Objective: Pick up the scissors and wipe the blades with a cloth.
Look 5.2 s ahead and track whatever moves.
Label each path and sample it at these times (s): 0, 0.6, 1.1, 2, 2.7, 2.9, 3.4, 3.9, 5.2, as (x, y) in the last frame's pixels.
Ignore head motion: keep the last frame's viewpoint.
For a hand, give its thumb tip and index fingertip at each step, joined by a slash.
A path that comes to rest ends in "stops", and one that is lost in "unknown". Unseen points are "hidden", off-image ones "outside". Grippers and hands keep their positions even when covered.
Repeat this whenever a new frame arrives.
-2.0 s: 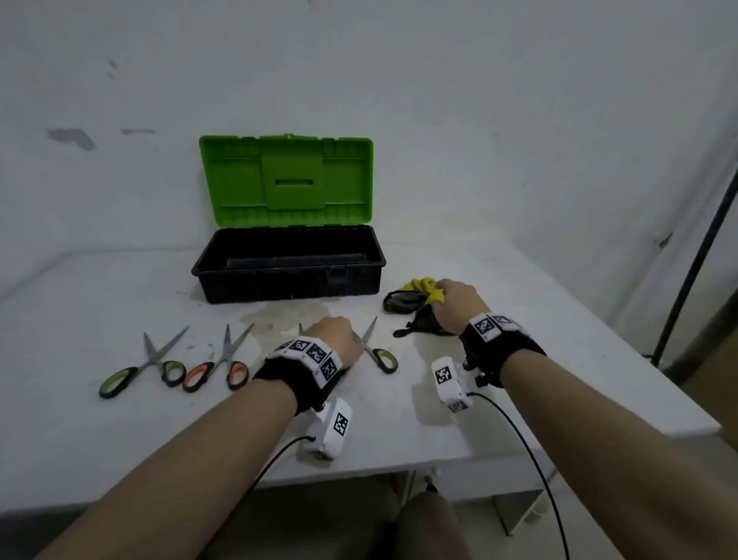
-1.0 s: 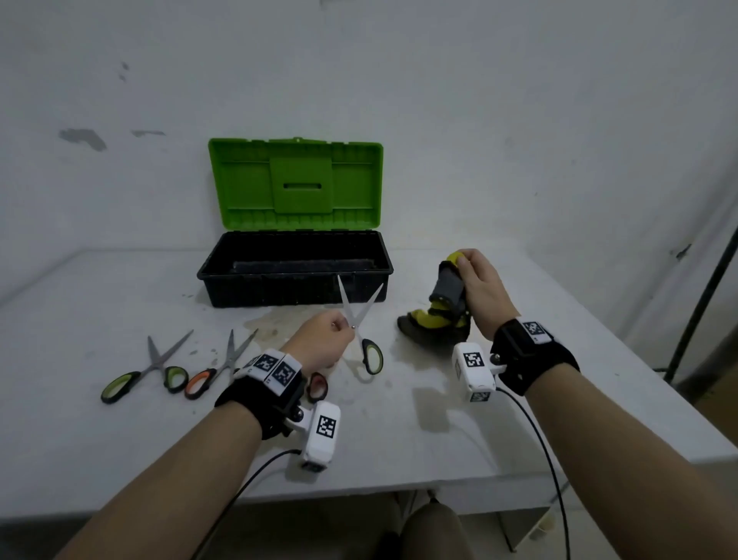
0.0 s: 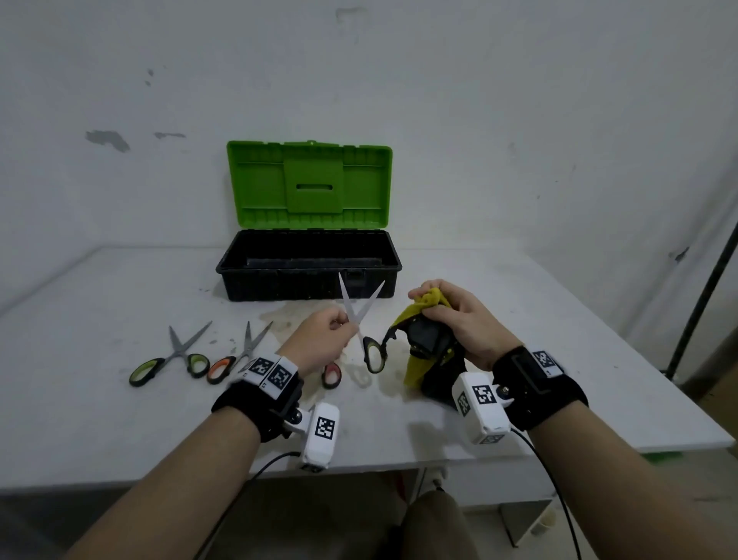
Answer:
green-and-black-handled scissors: (355, 323) (359, 334) (369, 339) (375, 344) stops
yellow and black cloth: (430, 344) (430, 362) (413, 365) (403, 366) (405, 363) (416, 360) (409, 365) (412, 365) (435, 368)
left hand: (355, 324)/(349, 334) (361, 336)/(353, 346) (366, 342)/(363, 352) (372, 347)/(368, 357) (383, 356)/(371, 362) (379, 360)/(367, 363) (379, 353)/(369, 360) stops
right hand: (422, 311)/(417, 298) (423, 323)/(408, 315) (403, 326)/(400, 324) (386, 333)/(377, 330) (382, 343)/(376, 339) (397, 322)/(390, 322) (388, 341)/(380, 337) (396, 328)/(391, 326) (423, 311)/(421, 315)

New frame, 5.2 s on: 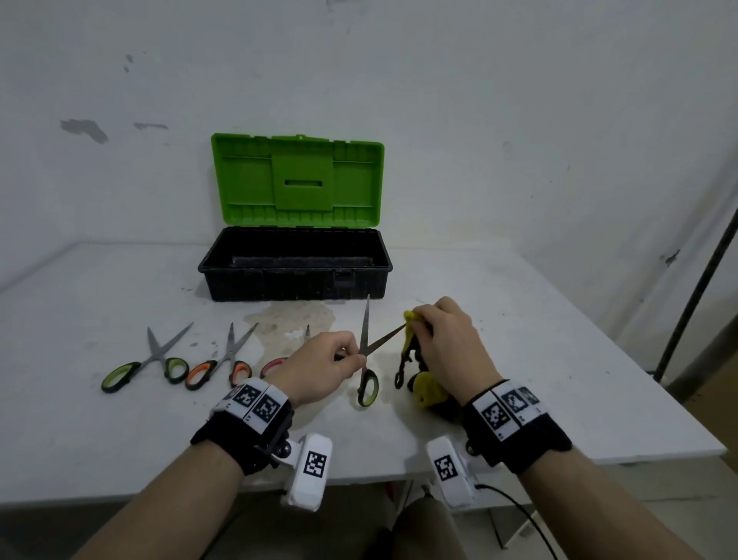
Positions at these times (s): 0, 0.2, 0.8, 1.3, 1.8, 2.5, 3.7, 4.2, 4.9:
green-and-black-handled scissors: (364, 352) (364, 353) (361, 354) (365, 360) (367, 371) (375, 373) (368, 367) stops
yellow and black cloth: (424, 375) (417, 376) (425, 374) (407, 379) (411, 397) (423, 380) (428, 380) (428, 384) (420, 426)
left hand: (365, 354)/(354, 366) (364, 358)/(355, 364) (360, 360)/(353, 360) (359, 355)/(363, 363) (371, 356)/(366, 367) (373, 366)/(373, 374) (364, 363)/(366, 373) (370, 367)/(371, 376) (360, 346)/(364, 359)
right hand: (412, 315)/(411, 319) (399, 332)/(397, 328) (410, 319)/(409, 318) (381, 349)/(378, 345) (372, 360)/(365, 358) (396, 317)/(391, 316) (402, 316)/(395, 319) (404, 306)/(400, 313) (366, 350)/(365, 352)

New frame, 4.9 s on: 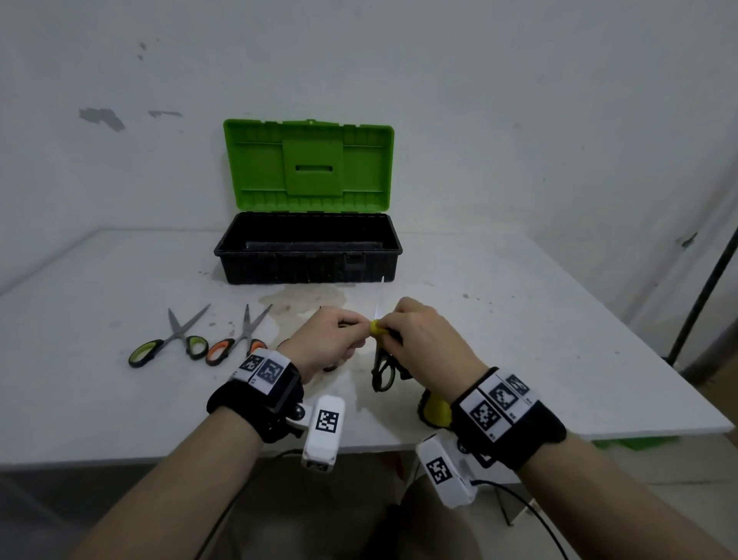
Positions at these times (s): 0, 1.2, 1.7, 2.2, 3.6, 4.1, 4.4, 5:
green-and-black-handled scissors: (379, 346) (382, 323) (385, 311) (388, 323) (369, 316) (374, 322) (375, 322) (378, 316)
yellow and black cloth: (429, 398) (434, 392) (424, 398) (439, 374) (440, 370) (456, 367) (434, 372) (423, 373)
left hand: (371, 324)/(375, 336) (360, 321)/(373, 315) (366, 315)/(377, 309) (365, 317)/(383, 323) (370, 321)/(372, 322) (373, 328)/(376, 334) (381, 325)/(379, 329) (379, 322)/(380, 326)
right hand: (377, 327)/(376, 329) (391, 327)/(388, 327) (385, 331)/(387, 337) (412, 304)/(407, 310) (415, 302)/(412, 301) (416, 309)/(414, 310) (395, 312)/(396, 308) (392, 318)/(392, 321)

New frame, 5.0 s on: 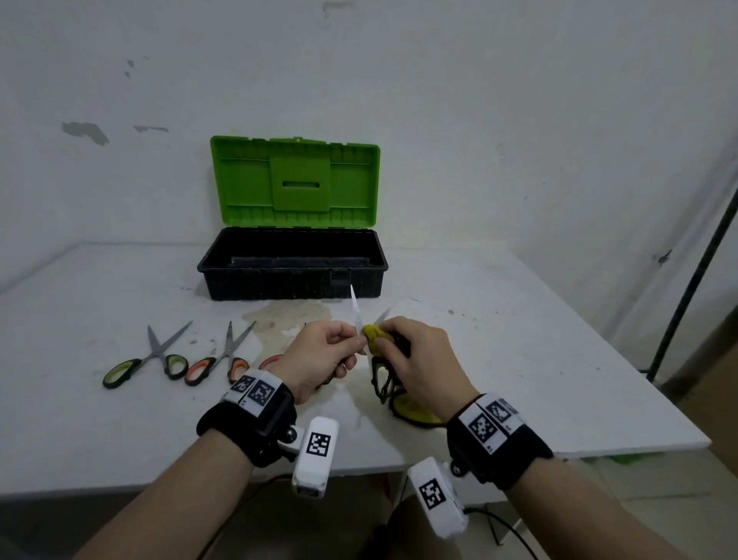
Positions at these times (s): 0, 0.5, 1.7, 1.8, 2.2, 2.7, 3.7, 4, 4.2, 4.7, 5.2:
green-and-black-handled scissors: (362, 334) (364, 346) (358, 344) (362, 346) (358, 350) (359, 364) (367, 369) (362, 368) (369, 367) stops
yellow and black cloth: (406, 393) (413, 392) (421, 391) (410, 398) (426, 390) (417, 405) (416, 396) (415, 407) (419, 397) (419, 399) (411, 414)
left hand: (363, 340)/(364, 344) (362, 345)/(361, 349) (358, 344)/(358, 349) (362, 345)/(363, 349) (357, 350)/(355, 351) (357, 359)/(357, 357) (365, 366)/(366, 364) (362, 361)/(363, 359) (367, 366)/(368, 362) (366, 369)/(369, 366) (369, 359)/(372, 360)
right hand: (375, 336)/(375, 340) (385, 323)/(389, 333) (397, 313)/(400, 333) (381, 329)/(385, 345) (405, 313)/(406, 325) (371, 343)/(370, 339) (387, 320)/(390, 326) (381, 343)/(373, 350) (397, 319)/(394, 325) (397, 316)/(394, 324) (381, 336)/(381, 345)

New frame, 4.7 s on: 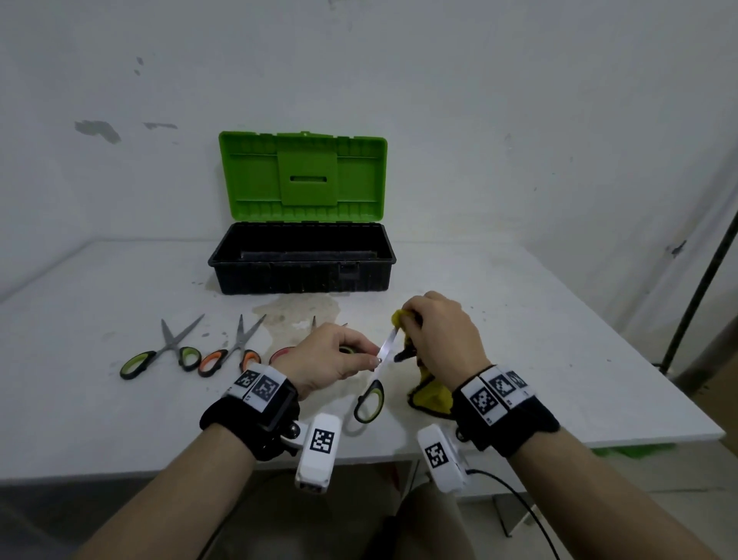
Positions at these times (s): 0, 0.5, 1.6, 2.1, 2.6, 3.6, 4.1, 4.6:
green-and-black-handled scissors: (379, 361) (380, 360) (375, 351) (379, 352) (383, 349) (381, 321) (383, 312) (383, 299)
yellow and black cloth: (428, 389) (420, 404) (424, 411) (424, 410) (422, 414) (457, 355) (446, 359) (446, 359)
left hand: (375, 361)/(378, 358) (378, 350)/(381, 351) (367, 338)/(375, 337) (367, 333)/(379, 339) (369, 331)/(387, 337) (363, 317)/(381, 313) (366, 311)/(385, 305) (351, 315)/(363, 307)
right hand: (406, 308)/(403, 316) (390, 327)/(390, 337) (378, 346)/(378, 352) (380, 332)/(383, 339) (381, 342)/(380, 345) (443, 297)/(445, 307) (403, 315)/(406, 314) (395, 316)/(397, 331)

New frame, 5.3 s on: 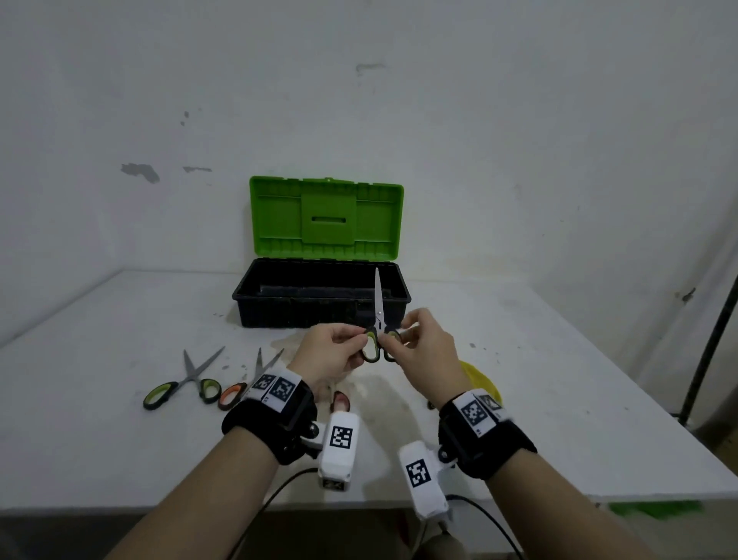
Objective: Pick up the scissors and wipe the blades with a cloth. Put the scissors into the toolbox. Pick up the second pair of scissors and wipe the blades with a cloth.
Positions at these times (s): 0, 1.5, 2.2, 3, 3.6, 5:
yellow and black cloth: (479, 383) (479, 383) (479, 383) (453, 387) (429, 417) (421, 430)
red-and-black-handled scissors: (340, 400) (340, 400) (340, 400) (355, 385) (371, 374) (406, 386)
left hand: (364, 339)/(368, 334) (240, 290)/(238, 289) (318, 368)/(311, 357) (336, 379)/(335, 384) (368, 378)/(365, 394) (389, 382)/(385, 400)
right hand: (381, 334)/(401, 333) (361, 293)/(370, 293) (485, 368)/(473, 358) (454, 335)/(451, 343) (418, 364)/(412, 367) (400, 391)/(393, 382)

